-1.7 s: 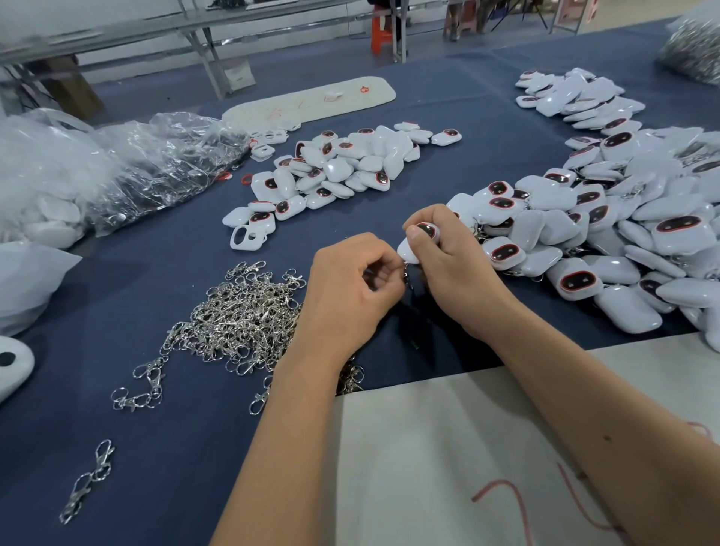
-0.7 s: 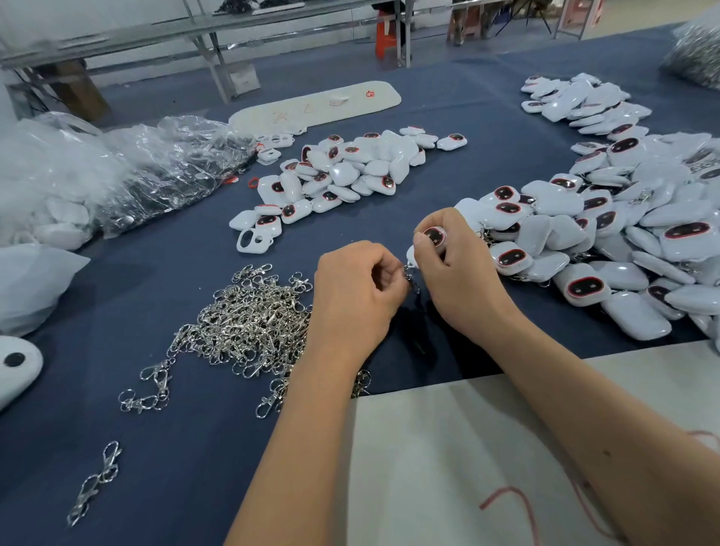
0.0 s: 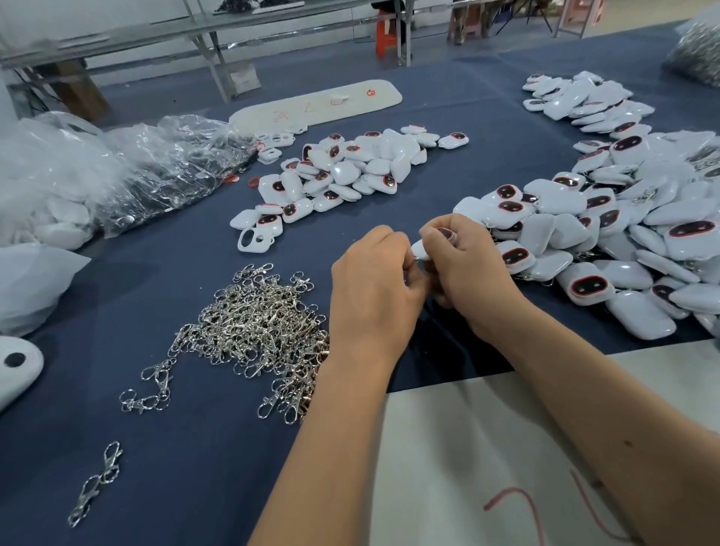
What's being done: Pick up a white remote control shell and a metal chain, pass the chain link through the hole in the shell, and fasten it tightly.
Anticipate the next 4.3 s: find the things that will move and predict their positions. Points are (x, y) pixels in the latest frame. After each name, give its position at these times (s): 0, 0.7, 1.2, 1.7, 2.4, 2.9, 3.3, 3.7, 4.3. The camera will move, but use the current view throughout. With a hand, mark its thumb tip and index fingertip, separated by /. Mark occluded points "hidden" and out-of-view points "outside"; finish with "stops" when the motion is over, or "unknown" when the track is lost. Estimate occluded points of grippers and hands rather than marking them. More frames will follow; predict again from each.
white remote shell: (432, 243) (431, 246) (429, 246) (428, 246) (429, 248) (427, 246) (427, 242) (416, 240) (412, 237)
metal chain clasp: hidden hidden (415, 276) (411, 273) (412, 273) (413, 273) (414, 256) (391, 265) (386, 248)
left hand: (405, 268)/(401, 274) (406, 269)/(405, 272) (402, 275)/(406, 277) (397, 284)/(402, 284) (395, 282)/(396, 284) (399, 284)/(402, 285) (410, 259)/(408, 258) (386, 269)/(382, 279) (376, 249)/(373, 235)
right hand: (428, 233)/(420, 235) (428, 234)/(424, 239) (423, 232)/(412, 235) (423, 232)/(414, 236) (423, 234)/(417, 239) (421, 233)/(413, 237) (424, 226)/(414, 227) (406, 251)/(406, 229) (396, 245)/(407, 224)

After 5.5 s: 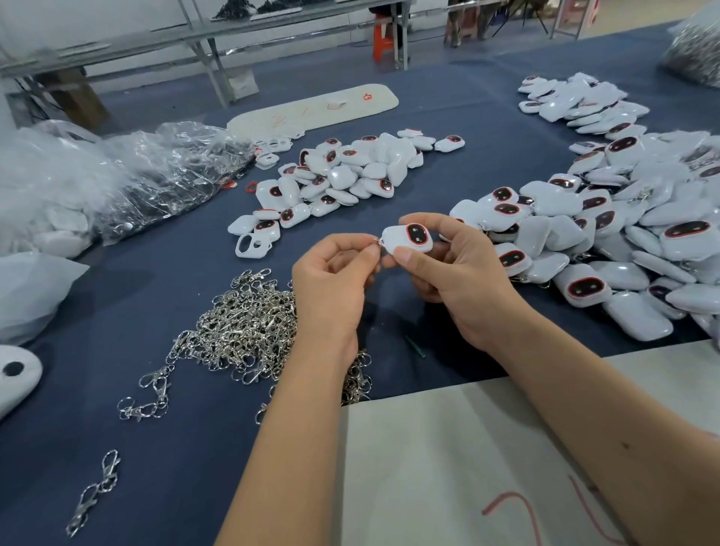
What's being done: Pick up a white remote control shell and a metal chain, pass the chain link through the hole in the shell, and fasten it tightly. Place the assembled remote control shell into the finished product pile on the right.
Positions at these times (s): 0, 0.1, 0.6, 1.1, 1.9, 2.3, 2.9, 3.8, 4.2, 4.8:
white remote shell: (406, 239) (406, 240) (409, 239) (406, 240) (388, 248) (400, 268) (504, 260) stops
metal chain clasp: (379, 244) (375, 243) (380, 249) (377, 246) (366, 245) (393, 254) (504, 288) stops
white remote shell: (267, 230) (267, 230) (267, 230) (267, 230) (267, 230) (267, 230) (267, 230) (272, 231) (286, 241) (414, 248)
metal chain clasp: hidden hidden hidden hidden hidden hidden hidden (278, 278) (301, 268) (340, 251)
left hand: (374, 251)/(375, 244) (371, 249)/(368, 240) (371, 254)/(380, 247) (369, 250)/(377, 252) (354, 250)/(351, 239) (376, 248)/(374, 239) (268, 275)/(263, 256) (276, 275)/(280, 267) (302, 283)/(294, 282) (329, 245)/(328, 254)
right hand: (398, 251)/(401, 226) (396, 252)/(399, 227) (401, 249)/(404, 228) (397, 251)/(403, 229) (419, 244)/(428, 221) (395, 265)/(386, 267) (386, 273)/(361, 250) (286, 246)/(273, 226) (283, 256)/(283, 236) (394, 255)/(419, 237)

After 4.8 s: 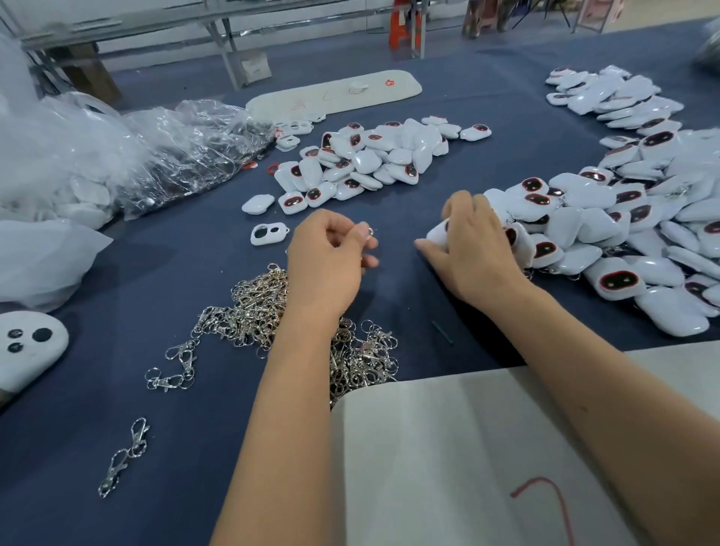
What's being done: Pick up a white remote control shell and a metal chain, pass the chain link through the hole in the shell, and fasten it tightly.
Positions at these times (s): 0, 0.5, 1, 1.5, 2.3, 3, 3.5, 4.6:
white remote shell: (442, 234) (458, 247) (457, 249) (472, 242) (466, 245) (461, 247) (475, 241) (474, 239)
metal chain clasp: (369, 233) (405, 238) (402, 239) (414, 238) (418, 249) (418, 257) (422, 249) (424, 251)
left hand: (358, 227)/(357, 235) (405, 224)/(400, 234) (390, 235)/(390, 221) (394, 247)/(407, 239) (412, 248)/(416, 253) (412, 248)/(416, 255) (412, 241)/(417, 247) (410, 240)/(418, 246)
right hand: (420, 241)/(446, 223) (423, 249)/(404, 241) (414, 250)/(413, 258) (431, 236)/(425, 229) (424, 245)/(428, 220) (429, 248)/(423, 224) (427, 239)/(433, 224) (432, 240)/(428, 242)

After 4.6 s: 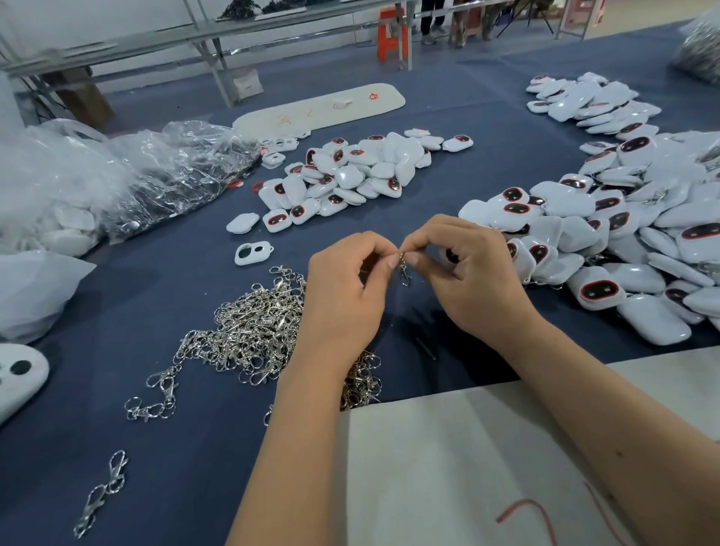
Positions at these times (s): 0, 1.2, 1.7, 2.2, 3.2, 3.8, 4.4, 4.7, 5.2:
white remote shell: (450, 256) (451, 252) (450, 256) (453, 255) (450, 259) (455, 253) (438, 251) (433, 241) (438, 243)
metal chain clasp: (404, 268) (403, 248) (403, 261) (399, 251) (401, 257) (404, 240) (406, 266) (413, 274) (413, 278)
left hand: (389, 257)/(396, 264) (392, 249)/(398, 252) (389, 257)/(395, 263) (385, 246)/(392, 252) (386, 257)/(395, 264) (388, 239)/(403, 244) (386, 258)/(395, 266) (398, 266)/(405, 274) (398, 268)/(405, 277)
right hand: (412, 256)/(407, 258) (408, 248)/(400, 250) (406, 258)/(402, 259) (406, 248)/(403, 248) (418, 253)/(416, 258) (412, 243)/(412, 246) (427, 245)/(443, 215) (422, 232)/(426, 215) (429, 238)/(425, 239)

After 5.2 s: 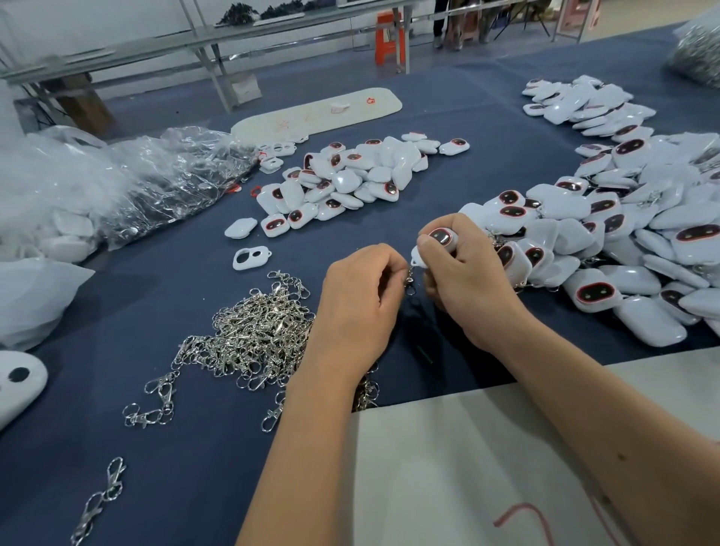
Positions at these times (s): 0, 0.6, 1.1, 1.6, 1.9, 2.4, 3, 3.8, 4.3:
white remote shell: (434, 247) (430, 251) (426, 246) (413, 244) (407, 255) (415, 233) stops
metal chain clasp: (409, 281) (409, 286) (406, 265) (396, 268) (394, 293) (393, 259) (392, 259) (394, 253) (384, 260)
left hand: (395, 272)/(402, 280) (393, 272)/(399, 281) (400, 257)/(405, 250) (385, 255)/(389, 255) (373, 280)/(381, 283) (384, 243)/(383, 240) (383, 248)/(390, 246) (377, 244)/(388, 244) (370, 244)/(379, 241)
right hand: (426, 242)/(422, 242) (421, 246)/(418, 249) (421, 232)/(422, 239) (415, 234)/(413, 241) (394, 254)/(401, 252) (418, 228)/(405, 220) (414, 234)/(406, 215) (412, 234)/(405, 217) (408, 238)/(401, 222)

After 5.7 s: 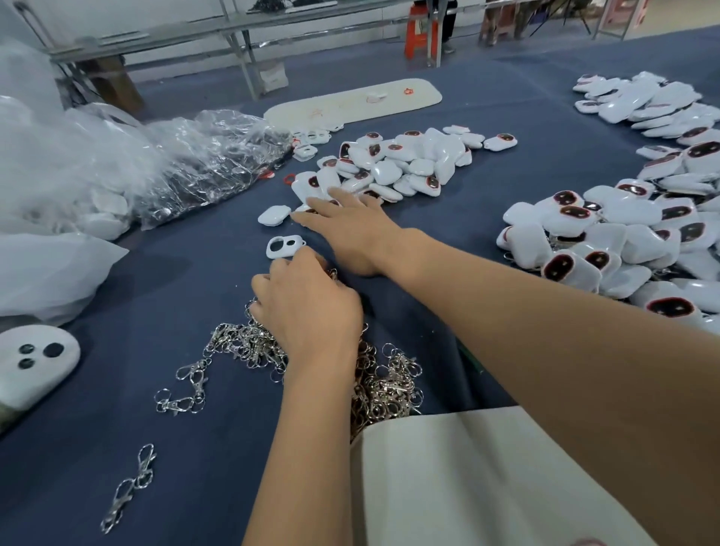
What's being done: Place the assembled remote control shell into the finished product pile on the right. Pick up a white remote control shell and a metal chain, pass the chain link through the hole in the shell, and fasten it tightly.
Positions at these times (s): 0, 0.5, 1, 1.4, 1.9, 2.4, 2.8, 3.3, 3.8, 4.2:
white remote shell: (318, 209) (413, 241) (485, 260) (491, 252) (496, 250) (491, 253) (481, 260) (491, 256) (484, 261) (483, 260)
metal chain clasp: hidden (368, 264) (425, 256) (426, 256) (433, 246) (433, 265) (430, 271) (434, 277) (427, 278) (427, 278)
left hand: (330, 279)/(324, 267) (371, 262)/(375, 264) (418, 263)/(425, 261) (412, 263)/(419, 267) (422, 256)/(431, 255) (423, 253)/(428, 250) (424, 268)/(428, 272) (422, 261)/(430, 266) (410, 258)/(424, 264) (414, 261)/(425, 265)
right hand: (334, 242)/(298, 210) (407, 236)/(403, 239) (434, 256)/(430, 257) (447, 242)/(439, 240) (438, 250)/(439, 247) (441, 254)/(463, 213) (445, 261)/(447, 225) (436, 259)/(433, 255) (431, 260)/(427, 270) (435, 262)/(432, 274)

